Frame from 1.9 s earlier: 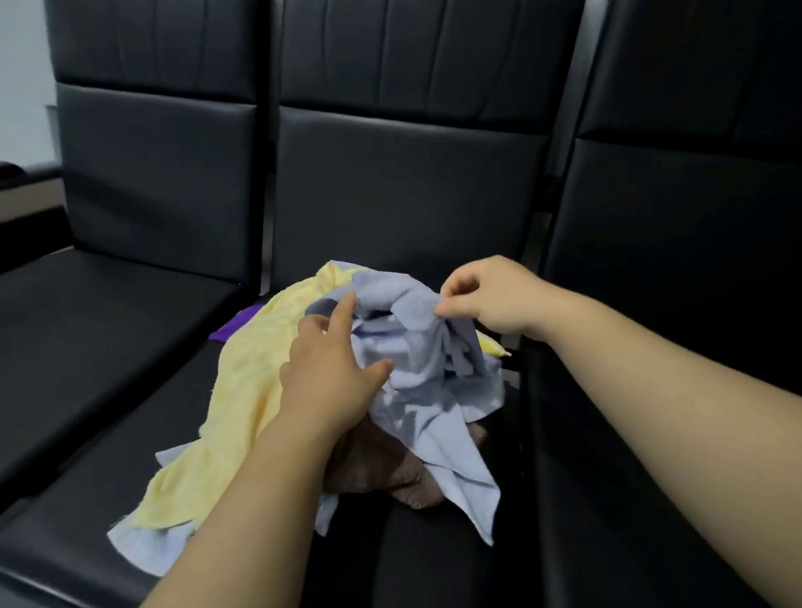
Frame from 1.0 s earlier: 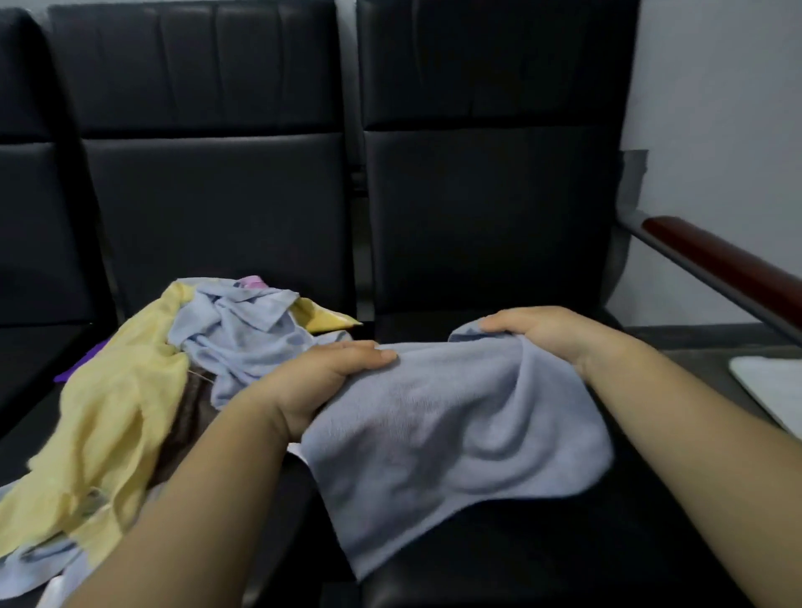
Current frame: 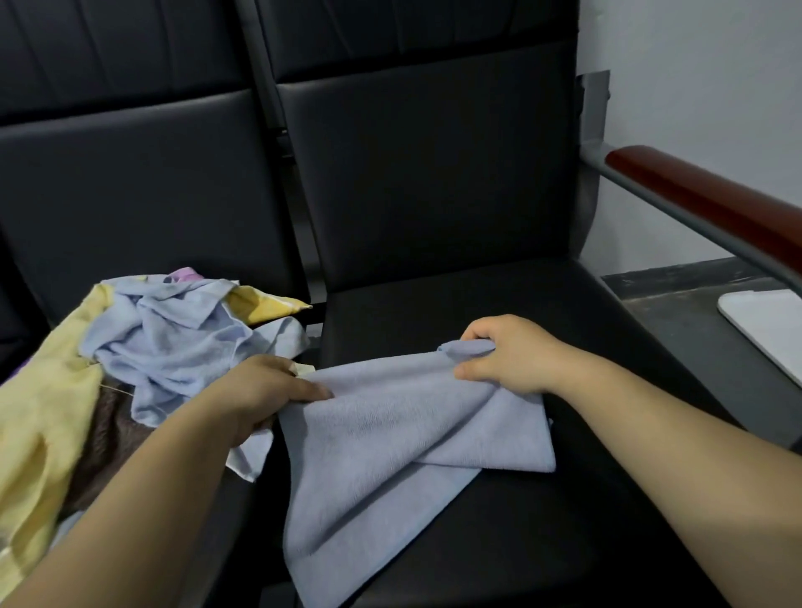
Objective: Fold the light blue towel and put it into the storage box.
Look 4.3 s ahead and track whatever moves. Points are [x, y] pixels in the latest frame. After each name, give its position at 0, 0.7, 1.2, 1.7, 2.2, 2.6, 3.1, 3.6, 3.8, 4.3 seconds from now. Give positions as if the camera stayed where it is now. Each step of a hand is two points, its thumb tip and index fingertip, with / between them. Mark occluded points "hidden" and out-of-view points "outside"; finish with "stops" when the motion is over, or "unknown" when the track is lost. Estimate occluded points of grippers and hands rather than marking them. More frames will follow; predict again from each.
small light blue towel: [401, 439] [399, 415] [384, 255] [433, 424] [438, 401] [438, 399] [452, 397] [428, 384] [428, 390] [422, 379]
left hand: [340, 395]/[314, 394] [295, 359]/[295, 362] [255, 276]/[263, 271] [302, 419]/[285, 427] [327, 361]/[319, 379] [334, 360]/[323, 378] [379, 364]/[368, 366] [409, 388]/[399, 368] [408, 400]/[405, 366] [411, 441]/[413, 438]
right hand: [453, 372]/[461, 362] [489, 335]/[488, 338] [502, 231]/[491, 232] [527, 397]/[539, 392] [535, 365]/[529, 372] [530, 355]/[533, 356] [511, 352]/[516, 336] [496, 392]/[496, 410] [473, 409]/[474, 427] [446, 413]/[474, 430]

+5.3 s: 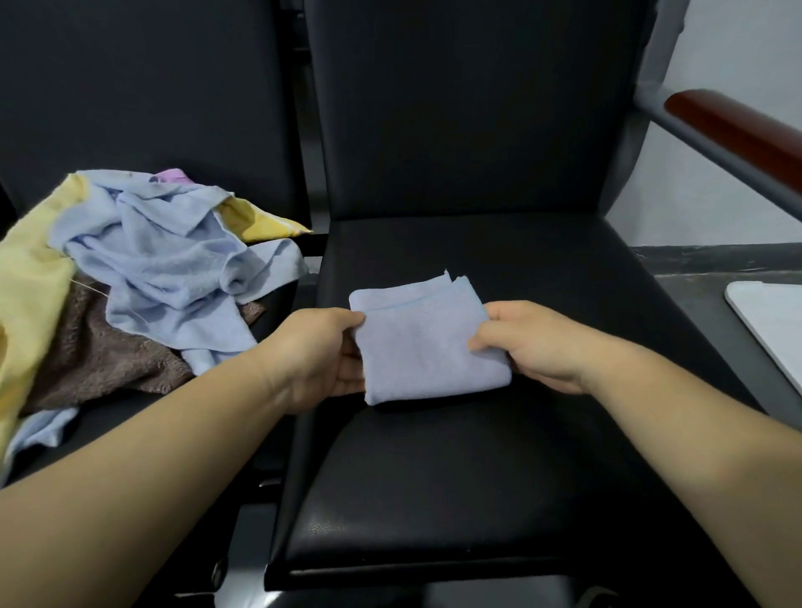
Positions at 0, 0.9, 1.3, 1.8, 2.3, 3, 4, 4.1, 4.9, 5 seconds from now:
small light blue towel: [426, 341] [416, 330] [412, 331] [423, 309] outside outside hidden hidden hidden hidden
left hand: [362, 322]/[387, 337] [370, 346]/[370, 316] [369, 336]/[363, 344] [381, 309]/[363, 311] [758, 295]/[736, 279] outside [565, 329]/[572, 267] [462, 316]/[464, 256] [11, 291]/outside [29, 284]/[0, 238]
right hand: [467, 344]/[457, 343] [456, 314]/[464, 326] [455, 321]/[477, 322] [465, 313]/[463, 306] outside outside [659, 338]/[666, 304] [552, 306]/[553, 268] [107, 246]/[123, 220] [111, 257]/[138, 232]

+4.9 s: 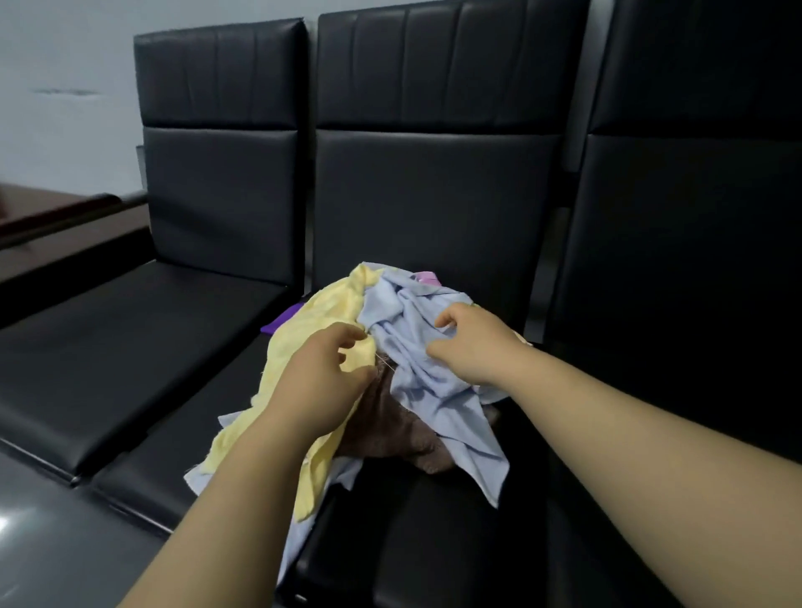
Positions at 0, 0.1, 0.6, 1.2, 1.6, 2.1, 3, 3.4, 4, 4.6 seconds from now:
long light blue towel: [424, 357] [424, 357] [447, 345] [534, 424] [706, 482] [720, 526] [716, 453] [749, 468] [707, 490] [691, 466]
left hand: [374, 367]/[366, 335] [379, 363]/[369, 326] [427, 362]/[388, 285] [516, 344]/[531, 340] [707, 425]/[711, 403] [683, 500]/[699, 479] [636, 522]/[638, 493] [682, 467]/[665, 470] [651, 454]/[663, 480] [595, 430]/[612, 448]
right hand: [431, 346]/[435, 324] [419, 350]/[430, 330] [461, 258]/[457, 266] [580, 402]/[566, 322] [795, 426]/[767, 408] [780, 562]/[773, 528] [787, 533]/[737, 484] [747, 503]/outside [704, 517]/[705, 504] outside/[801, 419]

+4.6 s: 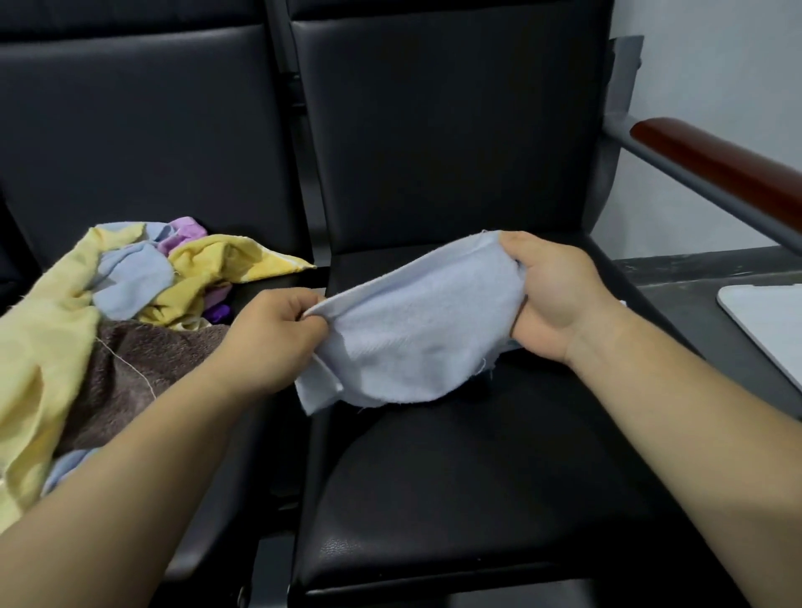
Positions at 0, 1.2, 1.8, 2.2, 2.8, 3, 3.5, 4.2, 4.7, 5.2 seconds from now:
long light blue towel: [420, 326] [398, 336] [426, 329] [430, 323] [434, 319] [416, 326] [427, 317] [447, 167] [394, 187] [438, 262]
left hand: [313, 323]/[329, 334] [333, 283]/[345, 279] [374, 368]/[372, 348] [376, 357]/[379, 331] [353, 343]/[368, 338] [351, 297]/[367, 294] [339, 308]/[360, 315] [258, 60]/outside [249, 73]/[243, 59] [362, 279]/[346, 243]
right hand: [488, 248]/[465, 256] [449, 355]/[455, 345] [477, 311]/[475, 324] [473, 313]/[493, 335] [479, 307]/[472, 313] [496, 348]/[507, 354] [505, 328]/[521, 326] [601, 13]/outside [540, 85]/[536, 83] [521, 275]/[527, 256]

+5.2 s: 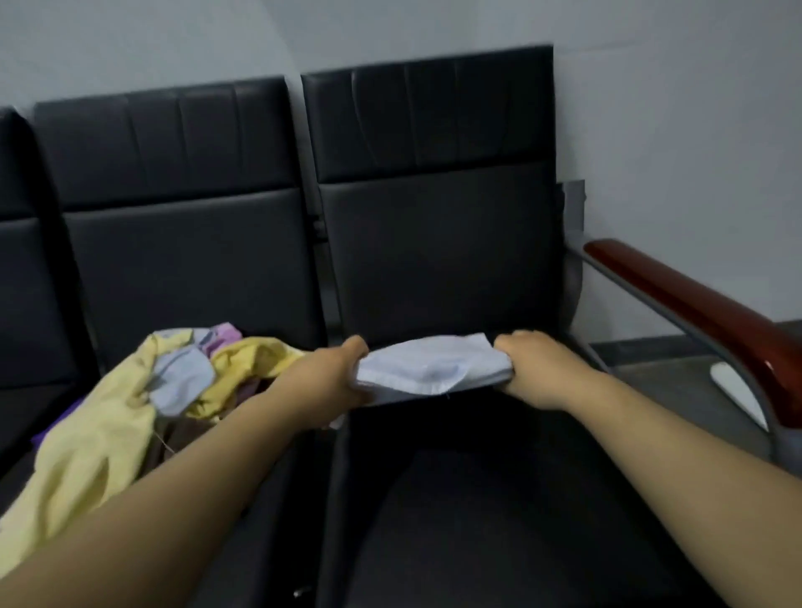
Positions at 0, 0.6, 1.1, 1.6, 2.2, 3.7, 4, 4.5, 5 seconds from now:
long light blue towel: [430, 367] [426, 408] [441, 547] [437, 535] [440, 538] [429, 538] [424, 522] [410, 313] [441, 385]
left hand: [371, 383]/[358, 355] [378, 417]/[361, 424] [360, 523]/[354, 543] [342, 443]/[331, 464] [344, 435]/[333, 444] [317, 454]/[302, 443] [312, 434]/[298, 435] [291, 267]/[292, 275] [322, 407]/[315, 414]
right hand: [497, 375]/[501, 360] [484, 410]/[494, 412] [508, 508]/[517, 514] [488, 396]/[482, 389] [485, 393]/[486, 398] [492, 402]/[495, 404] [504, 392]/[498, 395] [518, 240]/[515, 237] [559, 373]/[560, 384]

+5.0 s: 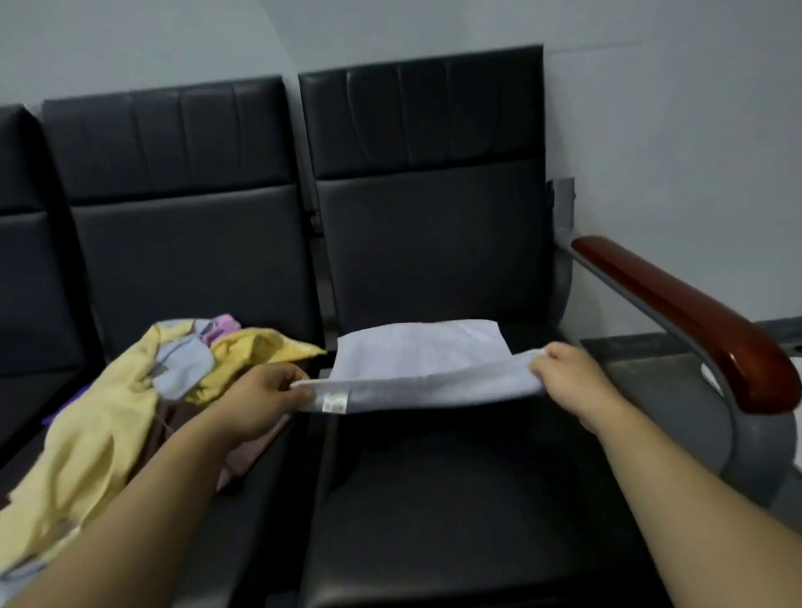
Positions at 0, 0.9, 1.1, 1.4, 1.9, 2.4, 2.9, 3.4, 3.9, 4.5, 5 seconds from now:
long light blue towel: [424, 370] [415, 427] [416, 429] [421, 425] [418, 426] [419, 429] [414, 420] [406, 477] [403, 452] [403, 456] [565, 393]
left hand: [311, 388]/[304, 395] [311, 386]/[308, 388] [319, 393]/[308, 380] [351, 406]/[345, 387] [404, 422]/[388, 417] [405, 457]/[415, 452] [386, 448]/[386, 448] [342, 463]/[336, 453] [338, 402]/[333, 409] [358, 444]/[351, 451] [499, 368]/[508, 352]
right hand: [537, 360]/[537, 370] [497, 359]/[500, 366] [490, 367]/[500, 354] [484, 378]/[495, 355] [483, 425]/[486, 443] [445, 468]/[440, 463] [418, 467]/[450, 478] [457, 443]/[454, 439] [442, 399]/[449, 402] [435, 433]/[453, 433] [614, 370]/[605, 358]

